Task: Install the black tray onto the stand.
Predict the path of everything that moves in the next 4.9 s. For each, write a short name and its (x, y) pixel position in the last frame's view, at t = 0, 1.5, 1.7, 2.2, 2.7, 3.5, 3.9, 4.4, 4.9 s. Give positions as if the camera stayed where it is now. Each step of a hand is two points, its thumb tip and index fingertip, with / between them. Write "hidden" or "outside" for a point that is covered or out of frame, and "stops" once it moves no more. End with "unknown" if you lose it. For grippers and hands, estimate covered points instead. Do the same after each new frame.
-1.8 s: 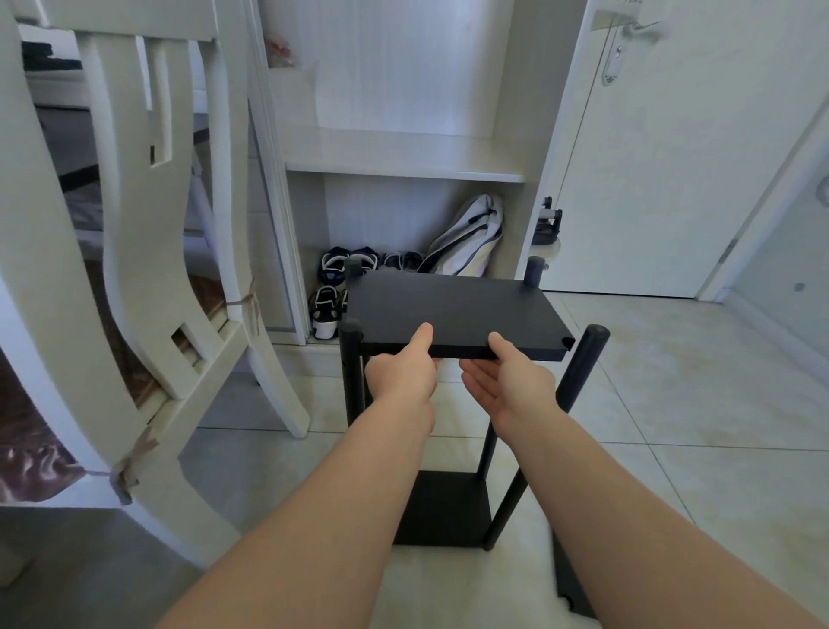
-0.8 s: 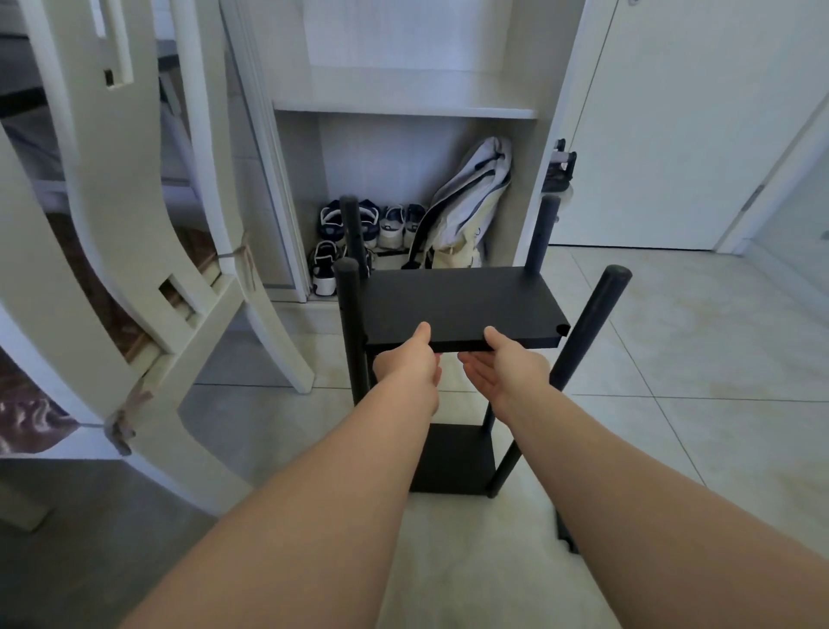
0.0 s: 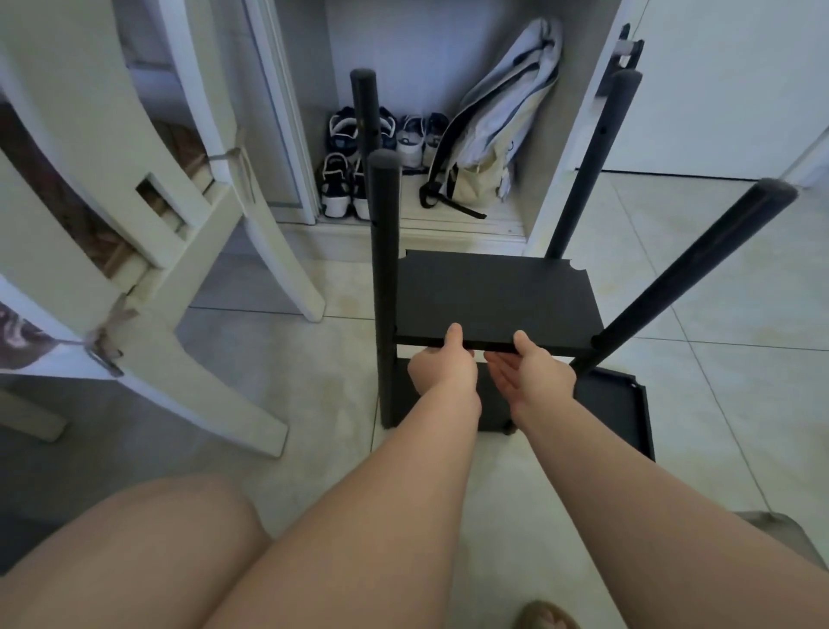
black tray: (495, 301) (496, 293) (501, 271) (521, 320) (546, 354) (559, 346) (533, 338) (485, 323) (459, 326)
black four-legged stand: (486, 305) (482, 308) (487, 299) (501, 302) (537, 308) (552, 330) (527, 329) (481, 316) (452, 318)
left hand: (454, 329)/(458, 346) (404, 283)/(397, 283) (413, 247)/(405, 245) (480, 254)/(469, 228) (533, 285)/(529, 258) (576, 315)/(563, 331) (548, 327)/(534, 337) (489, 318)/(484, 321) (464, 319)/(461, 320)
right hand: (512, 337)/(508, 345) (517, 326)/(511, 351) (544, 313)/(547, 335) (630, 274)/(634, 188) (612, 284)/(614, 263) (661, 346)/(663, 331) (618, 355)/(614, 338) (547, 345)/(548, 336) (517, 349)/(522, 341)

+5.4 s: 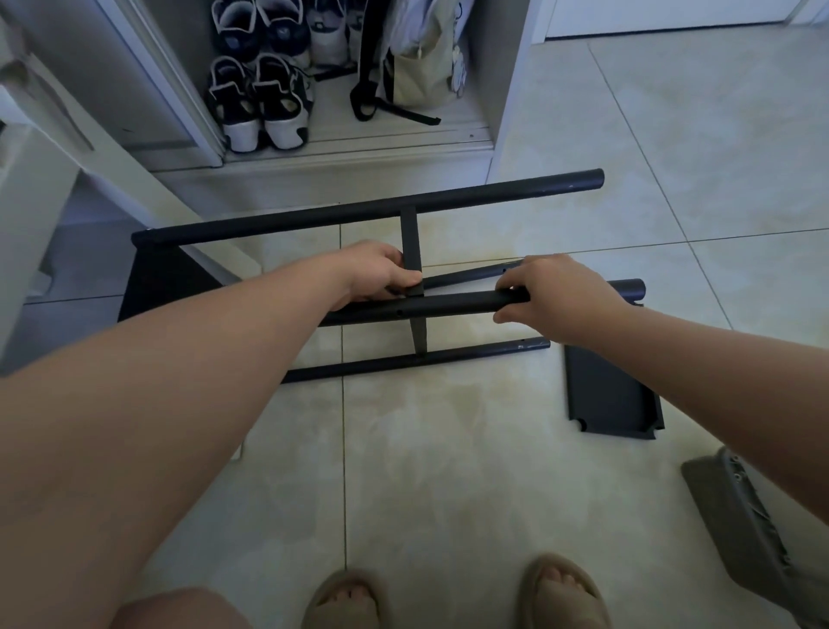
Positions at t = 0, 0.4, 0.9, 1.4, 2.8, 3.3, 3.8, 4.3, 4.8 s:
black tray: (414, 279) (417, 291) (412, 289) (411, 287) (409, 288) (431, 309) (511, 326) (600, 327) (480, 303)
black four-legged stand: (386, 288) (388, 300) (383, 296) (380, 294) (383, 298) (400, 314) (466, 328) (535, 324) (441, 309)
left hand: (421, 279)/(413, 281) (425, 288)/(411, 293) (423, 278)/(409, 287) (412, 271)/(399, 287) (415, 270)/(403, 294) (445, 295)/(430, 309) (536, 315)/(516, 333) (643, 309)/(617, 327) (498, 281)/(483, 300)
right hand: (493, 310)/(500, 301) (500, 314)/(513, 325) (502, 297)/(513, 310) (498, 288)/(507, 300) (505, 299)/(512, 308) (536, 338)/(547, 348) (636, 361)/(640, 369) (744, 353)/(733, 354) (594, 314)/(600, 326)

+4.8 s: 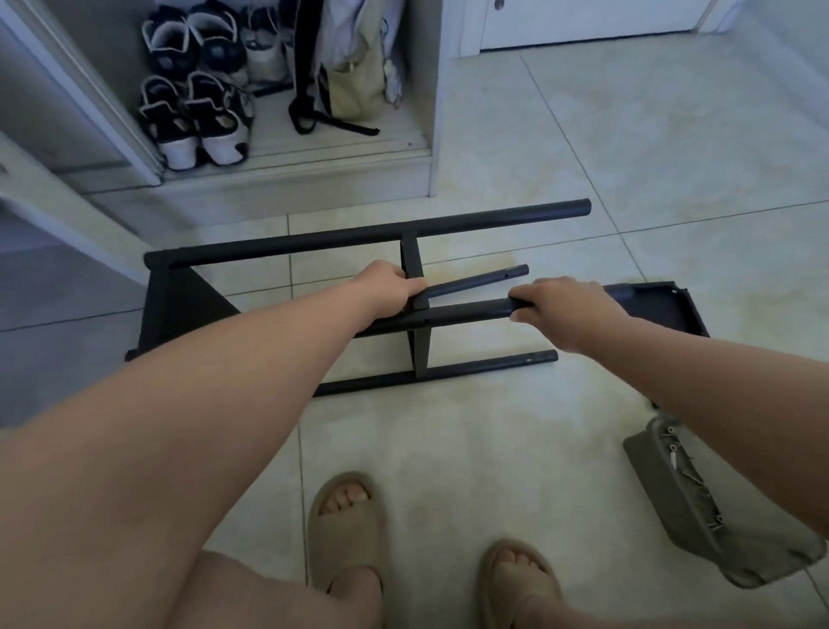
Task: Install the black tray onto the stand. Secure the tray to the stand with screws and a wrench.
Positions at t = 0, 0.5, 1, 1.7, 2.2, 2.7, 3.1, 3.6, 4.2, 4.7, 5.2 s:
black tray: (417, 302) (384, 295) (385, 293) (383, 289) (387, 291) (387, 290) (382, 297) stops
black four-legged stand: (389, 311) (360, 305) (360, 304) (360, 299) (362, 302) (362, 301) (343, 288) stops
translucent gray plastic box: (719, 503) (719, 503) (719, 503) (719, 503) (719, 503) (719, 503) (719, 503) (719, 503) (728, 490) (699, 462) (667, 473)
silver screw: hidden hidden hidden hidden hidden hidden hidden hidden hidden (639, 439) (689, 383)
left hand: (425, 279)/(414, 298) (383, 271)/(377, 283) (383, 275)/(378, 285) (383, 266)/(378, 283) (387, 269)/(384, 284) (386, 259)/(373, 275) (539, 294)/(522, 265) (674, 437)/(654, 409) (666, 430)/(660, 430) (629, 441)/(625, 440) (594, 371)/(581, 369)
right hand: (514, 303)/(520, 314) (469, 291)/(478, 302) (474, 295)/(480, 306) (472, 279)/(475, 291) (474, 286)/(477, 295) (475, 291)/(473, 268) (637, 350)/(634, 287) (744, 465)/(737, 436) (669, 471)/(672, 466) (649, 456)/(642, 451) (704, 382)/(697, 382)

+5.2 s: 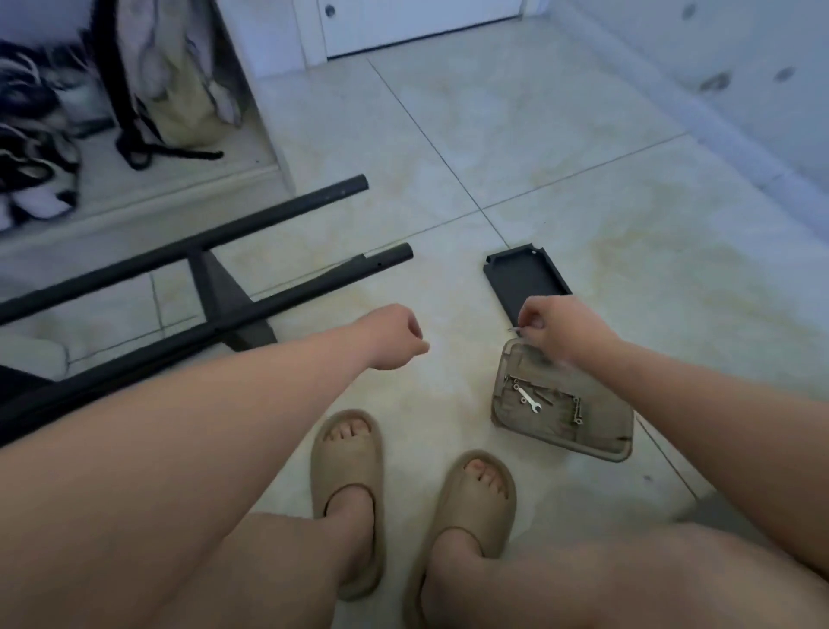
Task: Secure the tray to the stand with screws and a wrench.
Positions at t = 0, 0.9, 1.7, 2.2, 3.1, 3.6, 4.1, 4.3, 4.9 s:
black tray: (231, 301) (231, 301) (232, 312) (235, 311) (239, 310) (242, 310) (243, 311) (246, 311) (250, 311)
black four-legged stand: (194, 318) (194, 318) (244, 324) stops
silver screw: (518, 332) (209, 339) (203, 335) (207, 335) (202, 334) (203, 334) (199, 333) (204, 331) (207, 332)
left hand: (427, 342)/(419, 343) (147, 339)/(162, 335) (215, 300)/(206, 332) (214, 298)/(208, 329) stops
right hand: (528, 327)/(524, 329) (239, 330)/(215, 338) (224, 337)/(216, 339) (224, 336)/(225, 340) (227, 336)/(216, 338) (223, 327)/(217, 339) (227, 333)/(215, 338) (231, 332)/(222, 336) (229, 328)/(220, 332)

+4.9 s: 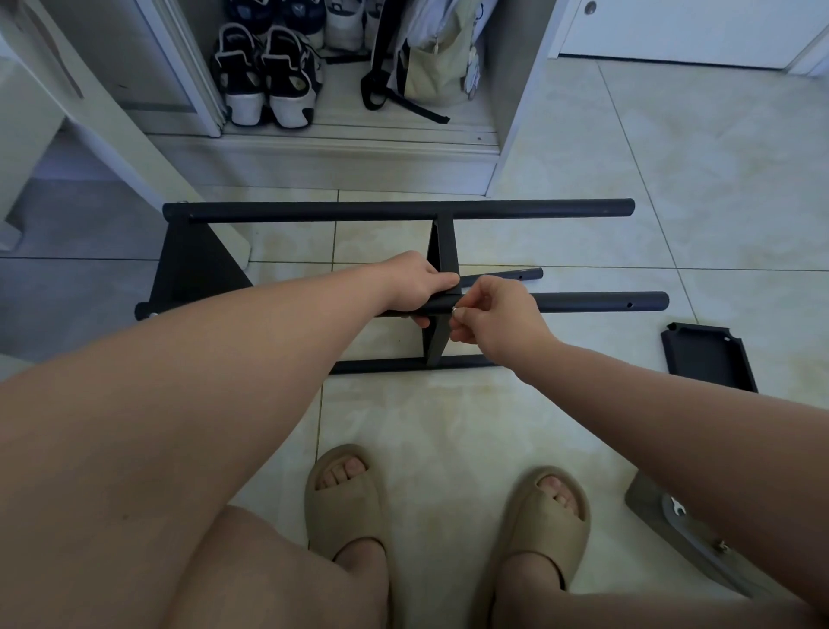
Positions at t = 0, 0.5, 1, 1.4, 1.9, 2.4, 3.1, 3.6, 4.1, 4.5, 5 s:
black tray: (442, 288) (442, 290) (441, 323) stops
black four-legged stand: (404, 289) (406, 291) (375, 272) stops
translucent gray plastic box: (700, 536) (700, 536) (700, 536) (700, 536) (742, 525) (751, 523) (759, 522) (762, 522) (744, 529) stops
small silver nut: hidden hidden hidden hidden hidden hidden hidden hidden (716, 452) (789, 393) (502, 363)
left hand: (455, 272)/(441, 302) (458, 273)/(443, 293) (549, 303)/(539, 286) (681, 428)/(659, 419) (672, 485)/(660, 484) (675, 484)/(667, 487) (676, 483)/(671, 486) (674, 483)/(667, 487) (666, 440)/(657, 450) (684, 332)/(683, 384) (490, 313)/(539, 333)
right hand: (465, 312)/(463, 314) (455, 306)/(479, 314) (594, 378)/(594, 317) (725, 477)/(729, 420) (687, 500)/(681, 479) (675, 481)/(672, 473) (672, 477)/(663, 466) (667, 482)/(658, 474) (722, 461)/(718, 455) (794, 401)/(784, 382) (556, 343)/(523, 293)

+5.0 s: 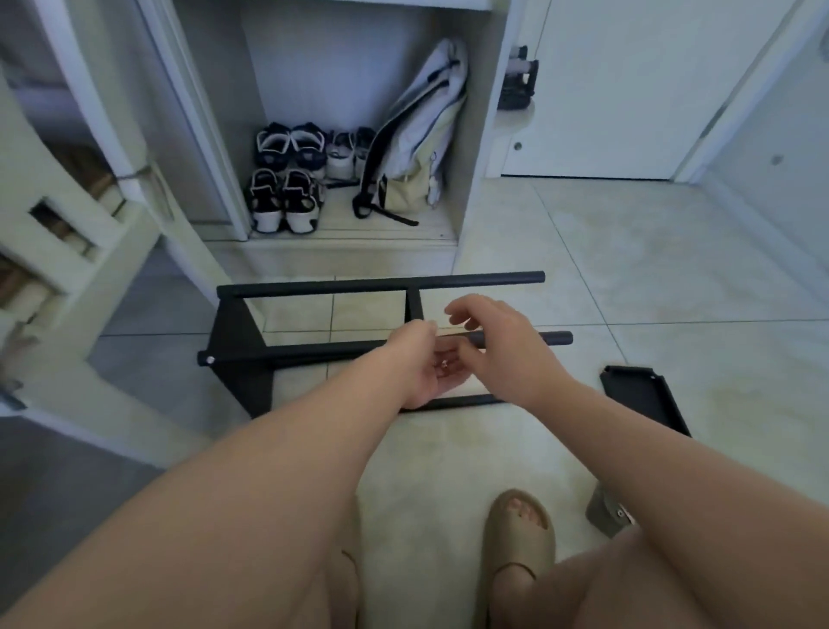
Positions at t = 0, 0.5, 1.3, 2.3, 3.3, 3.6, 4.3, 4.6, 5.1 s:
black tray: (414, 309) (413, 338) (437, 360) (486, 416) stops
black four-legged stand: (376, 344) (387, 357) (409, 382) (433, 425) (436, 437) (438, 443) (437, 462) (439, 454) (436, 453)
silver screw: (421, 348) (421, 348) (421, 348) (494, 459) hidden hidden hidden hidden hidden
small silver nut: (444, 364) hidden hidden hidden hidden hidden hidden (469, 422) hidden
left hand: (435, 334)/(464, 344) (414, 316)/(403, 331) (445, 350)/(435, 383) (483, 435)/(479, 456) (437, 426)/(465, 420) (462, 416)/(473, 413) (477, 426)/(477, 430) (462, 423)/(472, 424) (478, 434)/(483, 438)
right hand: (467, 342)/(447, 315) (438, 353)/(443, 326) (470, 375)/(480, 377) (484, 470)/(501, 381) (476, 452)/(491, 367) stops

